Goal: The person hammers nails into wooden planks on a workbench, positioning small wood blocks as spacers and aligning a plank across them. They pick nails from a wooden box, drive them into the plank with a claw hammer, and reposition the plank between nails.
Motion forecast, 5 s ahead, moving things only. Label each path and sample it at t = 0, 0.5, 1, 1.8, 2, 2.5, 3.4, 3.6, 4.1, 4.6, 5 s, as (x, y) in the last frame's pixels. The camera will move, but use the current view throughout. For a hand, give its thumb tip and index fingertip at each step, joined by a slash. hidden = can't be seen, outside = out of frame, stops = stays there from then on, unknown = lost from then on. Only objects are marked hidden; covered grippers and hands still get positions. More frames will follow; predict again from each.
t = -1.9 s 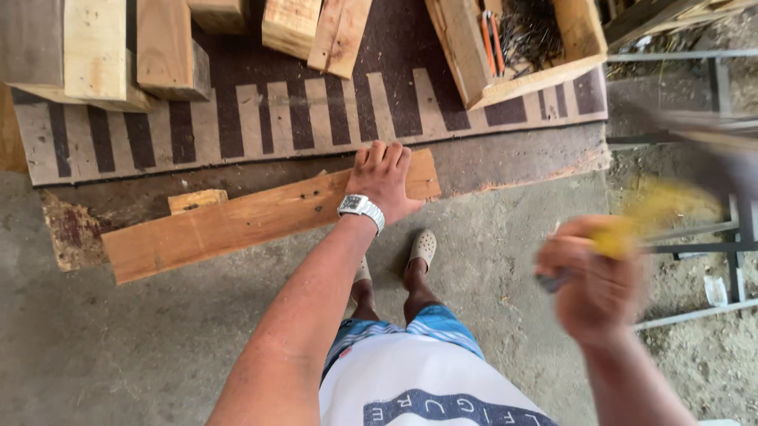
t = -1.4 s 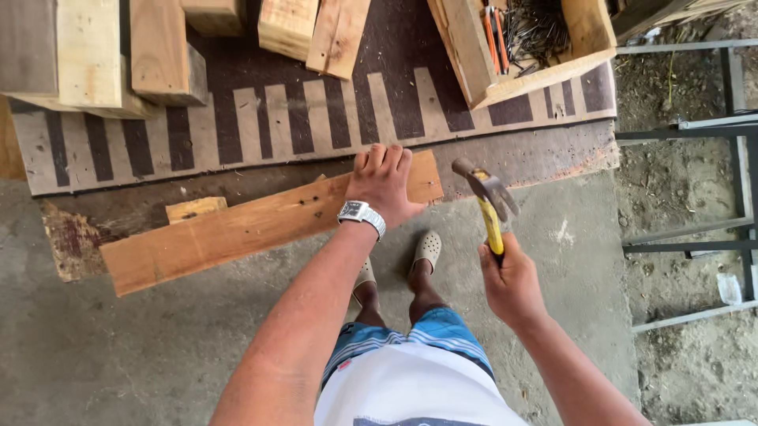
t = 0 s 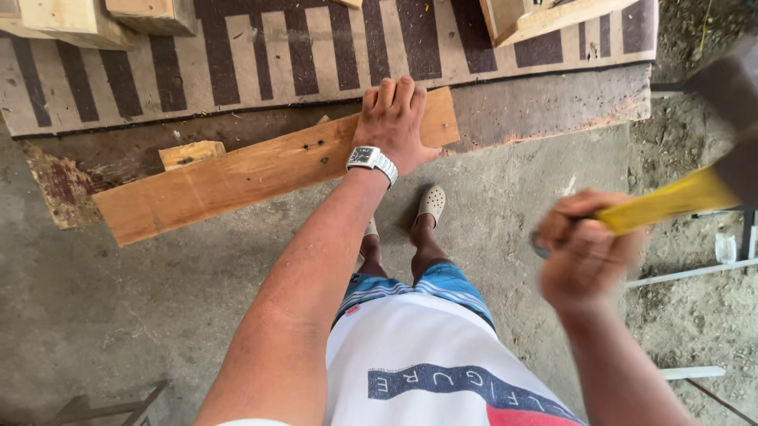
claw hammer with yellow and black handle: (669, 199) (476, 171) (469, 162) (468, 214) (460, 192) (463, 207) (484, 222) (485, 223) (493, 212) (509, 180) (515, 139)
steel nail: hidden hidden hidden hidden hidden hidden (396, 127) (382, 134) (423, 105) (426, 119) (428, 120)
left hand: (435, 155)/(417, 93) (436, 156)/(417, 91) (431, 154)/(414, 89) (394, 128)/(384, 105) (393, 128)/(384, 107) (389, 112)/(386, 92) (384, 122)/(382, 122) (363, 135)/(361, 129) (409, 114)/(405, 108) (424, 121)/(420, 116) (429, 121)/(425, 115)
right hand: (555, 209)/(546, 201) (478, 192)/(487, 196) (472, 187)/(481, 192) (491, 226)/(490, 211) (481, 208)/(482, 192) (483, 223)/(480, 207) (505, 240)/(501, 224) (508, 245)/(504, 227) (511, 234)/(507, 224) (521, 209)/(513, 205) (529, 177)/(528, 160)

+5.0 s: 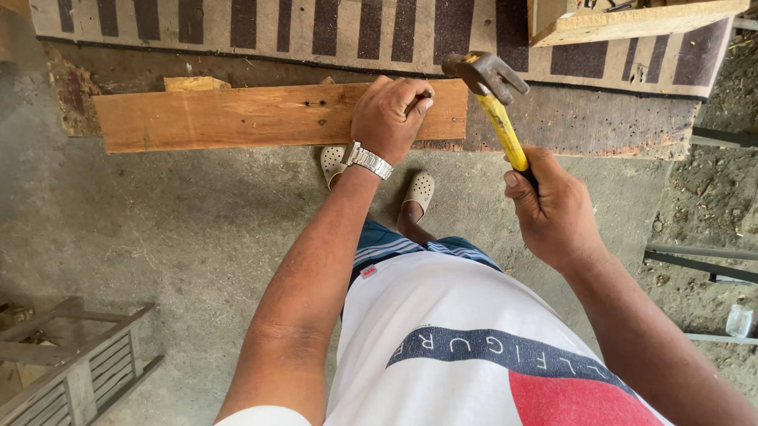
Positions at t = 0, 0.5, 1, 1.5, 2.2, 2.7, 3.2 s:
claw hammer with yellow and black handle: (506, 134) (490, 146) (514, 143) (511, 76) (493, 66) (514, 51) (553, 109)
left hand: (431, 100)/(428, 94) (434, 104)/(428, 97) (416, 88)/(420, 77) (396, 68)/(375, 80) (397, 67)/(376, 82) (391, 63)/(377, 80) (391, 61)/(376, 80)
right hand: (510, 175)/(515, 158) (500, 183)/(509, 177) (514, 182)/(517, 179) (523, 102)/(523, 104) (503, 67)/(505, 76) (536, 109)/(530, 79) (560, 153)/(561, 148)

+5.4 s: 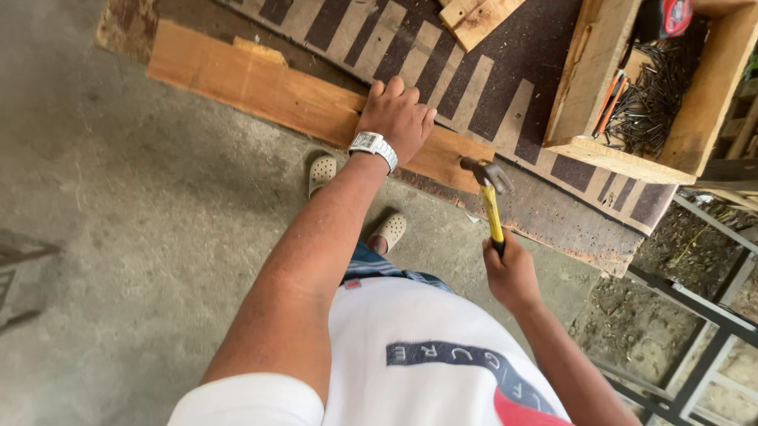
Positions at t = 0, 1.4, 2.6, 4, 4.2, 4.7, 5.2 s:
claw hammer with yellow and black handle: (491, 212) (603, 199) (487, 212) (519, 155) (511, 139) stops
long reddish-brown plank: (317, 108) (320, 107) (321, 109) (327, 108) (325, 109) (287, 93) (269, 79)
small pale wood spacer block: (259, 51) (259, 51) (259, 51) (259, 51) (259, 51) (258, 46) (197, 64)
left hand: (434, 115)/(416, 124) (434, 116)/(418, 123) (437, 112)/(421, 120) (394, 150)/(401, 138) (305, 166)/(279, 139) (275, 78)/(242, 35) (224, 88)/(167, 53)
right hand: (498, 242)/(504, 248) (577, 241)/(563, 247) (488, 229)/(495, 235) (521, 201)/(536, 168) (464, 176)/(472, 146) (283, 125)/(254, 50) (301, 123)/(281, 41)

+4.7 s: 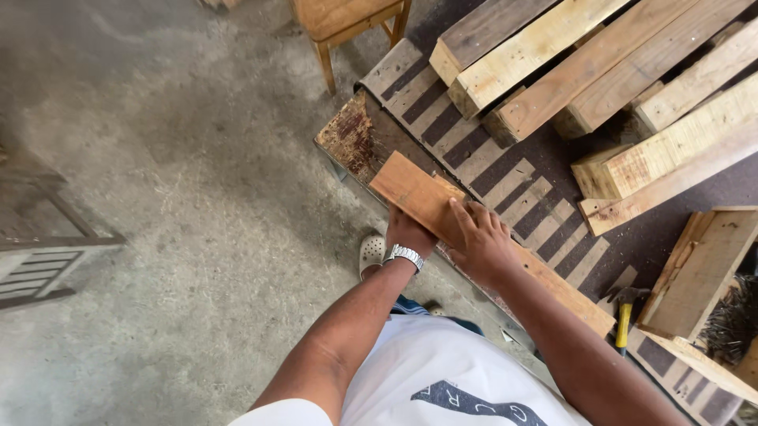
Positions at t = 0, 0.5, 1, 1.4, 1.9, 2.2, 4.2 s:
long reddish-brown plank: (486, 248) (489, 243) (472, 246) (462, 250) (463, 252) (461, 252) (506, 255)
small pale wood spacer block: (445, 187) (396, 187) (398, 186) (398, 186) (397, 187) (397, 185) hidden
left hand: (452, 215)/(443, 181) (413, 212)/(381, 176) (416, 219)/(385, 173) (413, 219)/(387, 173) (415, 221)/(389, 172) (414, 219)/(387, 171) (461, 265)/(473, 260)
right hand: (452, 257)/(454, 198) (466, 260)/(474, 196) (417, 221)/(432, 154) (410, 220)/(425, 157) (409, 218)/(424, 158) (408, 218)/(424, 157) (599, 328)/(626, 316)

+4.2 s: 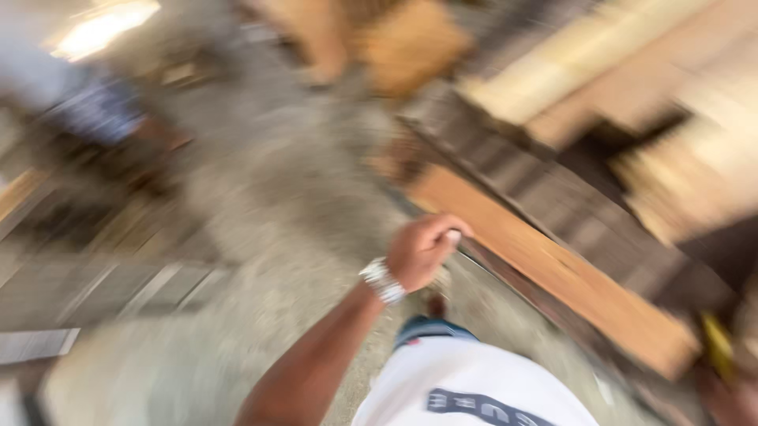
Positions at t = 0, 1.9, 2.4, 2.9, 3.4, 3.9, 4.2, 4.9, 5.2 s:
claw hammer with yellow and black handle: (718, 346) hidden outside (525, 401) (487, 319) (486, 286) (493, 290) (517, 240) (515, 214)
steel nail: hidden hidden hidden (360, 295) (381, 227) (429, 169) (412, 176) (428, 184) (433, 179)
left hand: (454, 234)/(467, 231) outside (609, 340)/(612, 354) (369, 277)/(374, 278) (386, 217)/(390, 217) (433, 170)/(436, 171) (414, 168)/(417, 171) (429, 183)/(426, 180) (437, 176)/(436, 176)

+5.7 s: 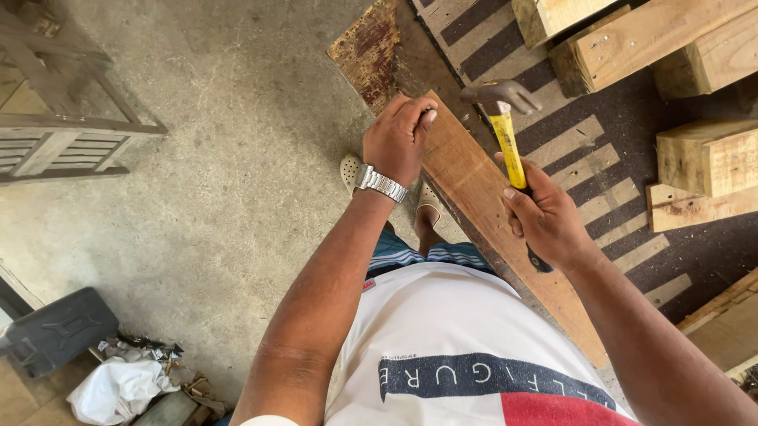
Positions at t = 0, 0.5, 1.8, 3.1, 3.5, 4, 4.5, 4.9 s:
claw hammer with yellow and black handle: (510, 157) (492, 156) (526, 155) (518, 146) (505, 155) (505, 158) (576, 184) (529, 150)
small pale wood spacer block: (413, 125) (413, 125) (413, 125) (410, 140) stops
left hand: (433, 110)/(432, 104) (427, 112)/(429, 103) (415, 130)/(378, 93) (454, 152)/(384, 132) stops
right hand: (509, 195)/(499, 161) (502, 189)/(501, 161) (497, 198)/(524, 166) (523, 182)/(528, 171) (513, 187)/(524, 188) (515, 190)/(523, 193) (536, 201)/(545, 194) (518, 185)/(525, 192)

